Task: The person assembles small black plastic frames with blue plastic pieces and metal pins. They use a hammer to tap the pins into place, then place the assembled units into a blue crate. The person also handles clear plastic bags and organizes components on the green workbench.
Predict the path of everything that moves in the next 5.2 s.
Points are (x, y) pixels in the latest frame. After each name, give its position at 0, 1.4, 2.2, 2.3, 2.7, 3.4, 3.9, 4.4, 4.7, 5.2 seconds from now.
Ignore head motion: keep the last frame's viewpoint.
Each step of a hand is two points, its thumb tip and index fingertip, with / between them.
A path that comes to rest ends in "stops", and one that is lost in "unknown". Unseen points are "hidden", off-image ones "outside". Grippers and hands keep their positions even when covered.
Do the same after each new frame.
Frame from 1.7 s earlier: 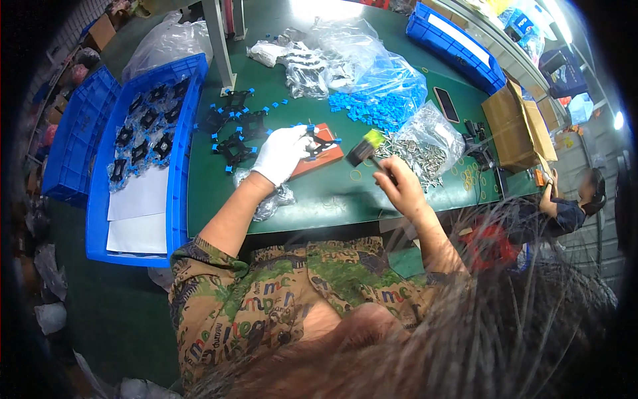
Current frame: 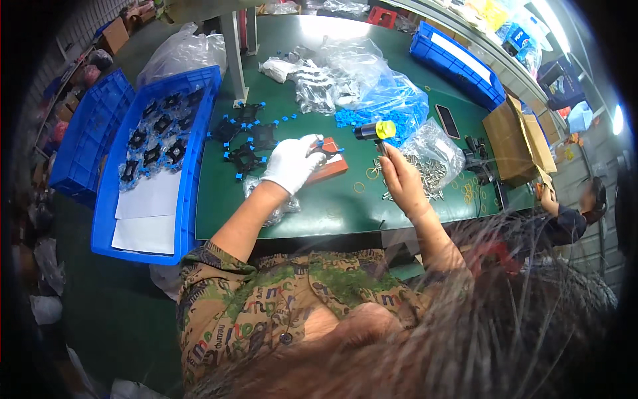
black and yellow mallet: (378, 137) (378, 117) (383, 121) (364, 130) (367, 153) (344, 194) stops
black frame with blue corners: (323, 150) (330, 150) (330, 149) (331, 150) (324, 149) (204, 90) (202, 103) (205, 106) (206, 106) (247, 113)
left hand: (323, 155)/(319, 137) (326, 161)/(314, 159) (326, 163)/(314, 161) (326, 162)/(314, 161) (318, 157)/(305, 155) (202, 86)/(205, 86) (196, 104)/(200, 107) (197, 107)/(202, 112) (198, 107)/(203, 113) (238, 115)/(245, 102)
right hand: (382, 160)/(382, 144) (375, 150)/(376, 132) (375, 152)/(376, 135) (369, 155)/(368, 139) (373, 178)/(373, 159) (364, 174)/(366, 162) (345, 96)/(344, 93) (369, 81)/(366, 76) (366, 84)/(370, 81) (332, 85)/(328, 87)

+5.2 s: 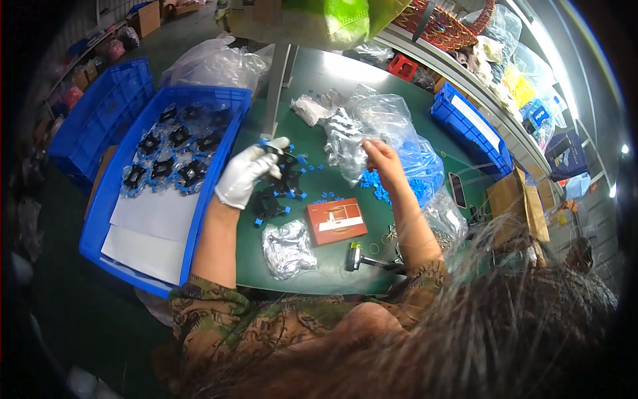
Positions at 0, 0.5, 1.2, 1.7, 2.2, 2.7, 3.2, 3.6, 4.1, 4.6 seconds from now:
black frame with blue corners: (280, 158) (284, 165) (287, 162) (272, 177) (241, 202) (259, 202) (232, 224) (229, 207) (242, 213) (244, 212)
small clear plastic bag: (352, 160) (319, 157) (319, 156) (292, 185) (267, 202) (266, 202) (254, 213) (250, 210) (250, 215) (256, 216)
left hand: (270, 158)/(279, 145) (286, 164)/(293, 159) (288, 165)/(295, 161) (270, 171)/(272, 172) (234, 192)/(240, 184) (256, 191)/(260, 190) (221, 209)/(226, 207) (215, 189)/(221, 189) (234, 194)/(236, 202) (247, 208)/(233, 204)
right hand: (364, 144)/(358, 144) (357, 143)/(347, 138) (357, 146)/(347, 144) (303, 185)/(296, 171) (286, 204)/(273, 197) (285, 210)/(283, 203) (273, 223)/(267, 214) (266, 231)/(255, 225) (275, 234)/(268, 229) (297, 219)/(293, 212)

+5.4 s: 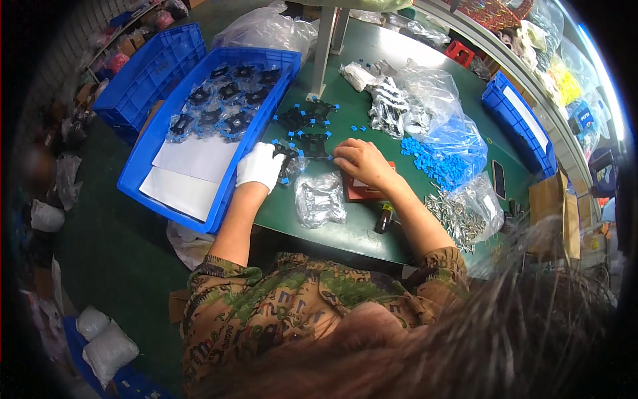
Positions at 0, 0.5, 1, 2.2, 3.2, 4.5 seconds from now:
black frame with blue corners: (313, 145) (313, 145) (313, 145) (313, 145) (313, 145) (264, 144)
small clear plastic bag: hidden hidden hidden hidden (434, 113) (284, 156)
left hand: (281, 156)/(271, 154) (281, 157)/(270, 152) (281, 157)/(271, 153) (291, 162)/(287, 153) (303, 124)/(300, 123) (250, 134)/(253, 127)
right hand: (338, 164)/(337, 156) (330, 166)/(331, 156) (328, 162)/(328, 153) (348, 150)/(351, 140) (428, 118)/(431, 121) (302, 177)/(294, 167)

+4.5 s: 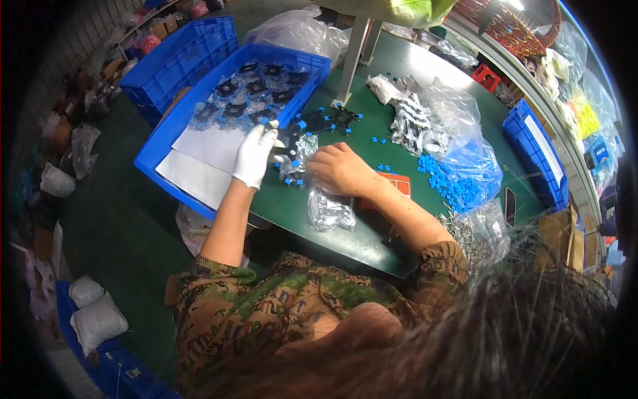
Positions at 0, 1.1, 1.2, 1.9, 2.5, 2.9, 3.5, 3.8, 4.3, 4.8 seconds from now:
black frame with blue corners: (286, 143) (306, 160) (306, 161) (302, 165) (310, 164) (307, 163) (307, 163) (307, 163) (307, 163) hidden
black frame with blue corners: (315, 122) (315, 122) (315, 122) (315, 122) (315, 122) (315, 122) (305, 100) (281, 132) (266, 142) (306, 133)
small clear plastic bag: (304, 157) (313, 170) (313, 170) (313, 170) (313, 170) (313, 170) (313, 170) (313, 170) (313, 170) hidden
small clear plastic bag: hidden hidden hidden hidden hidden hidden (451, 124) (457, 130) (324, 143) (306, 158)
left hand: (273, 131)/(277, 124) (303, 147)/(298, 147) (304, 148)/(297, 146) (293, 158)/(287, 145) (300, 157)/(296, 141) (314, 119)/(312, 111) (299, 96)/(295, 85) (274, 129)/(271, 119) (255, 140)/(257, 131) (296, 133)/(298, 127)
right hand: (319, 180)/(312, 170) (337, 208)/(334, 200) (337, 208)/(334, 200) (329, 212)/(327, 192) (329, 235)/(321, 201) (360, 212)/(357, 186) (451, 134)/(451, 132) (453, 140)/(454, 142) (331, 157)/(327, 148) (317, 185)/(308, 176)

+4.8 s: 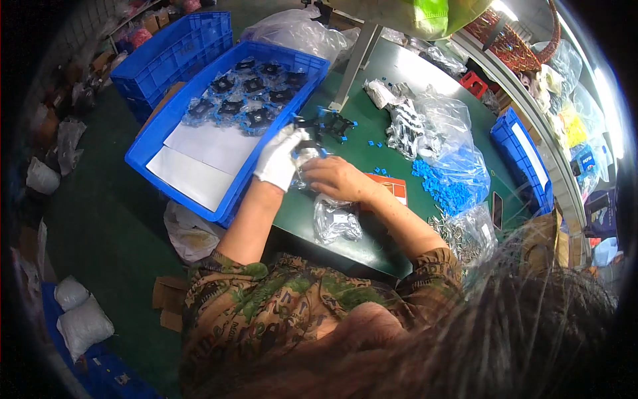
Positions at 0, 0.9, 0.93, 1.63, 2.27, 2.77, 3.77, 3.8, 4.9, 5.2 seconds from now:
black frame with blue corners: (307, 135) (305, 156) (306, 156) (304, 162) (304, 161) (300, 151) (294, 158) (294, 159) (301, 159) (305, 161)
small clear plastic bag: (306, 160) (312, 166) (312, 166) (311, 165) (314, 162) (311, 170) (306, 165) (306, 166) (316, 176) (318, 173)
left hand: (297, 134)/(300, 128) (297, 150)/(292, 139) (297, 151)/(291, 140) (296, 155)/(288, 145) (294, 156)/(288, 143) (295, 150)/(289, 145) (287, 141)/(284, 151) (287, 142)/(284, 153) (305, 162)/(302, 148) (309, 168)/(313, 156)
right hand: (316, 186)/(308, 177) (334, 191)/(329, 184) (333, 191)/(328, 184) (333, 191)/(327, 184) (335, 181)/(331, 176) (336, 163)/(327, 156) (327, 165)/(318, 160) (327, 166)/(318, 160) (342, 177)/(334, 170) (360, 203)/(353, 194)

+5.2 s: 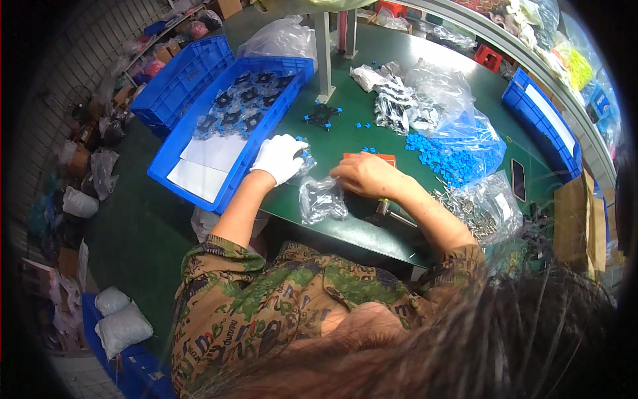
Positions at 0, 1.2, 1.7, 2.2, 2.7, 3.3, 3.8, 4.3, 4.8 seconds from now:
black frame with blue corners: (321, 116) (321, 116) (321, 116) (321, 116) (321, 116) (321, 116) (321, 116) (326, 118) (282, 88)
small clear plastic bag: hidden hidden hidden hidden (438, 115) (379, 147) (317, 159) (336, 147) (327, 126)
left hand: (297, 159)/(302, 147) (308, 170)/(302, 156) (306, 172)/(300, 151) (297, 172)/(286, 148) (295, 174)/(286, 155) (300, 163)/(283, 136) (305, 159)/(301, 142) (326, 109)/(322, 98) (284, 84)/(275, 72)
right hand: (342, 183)/(335, 175) (362, 197)/(353, 188) (379, 179)/(374, 169) (445, 119)/(446, 112) (437, 105)/(441, 106) (392, 130)/(385, 134) (332, 156)/(331, 150) (362, 147)/(357, 145) (329, 139)/(323, 133)

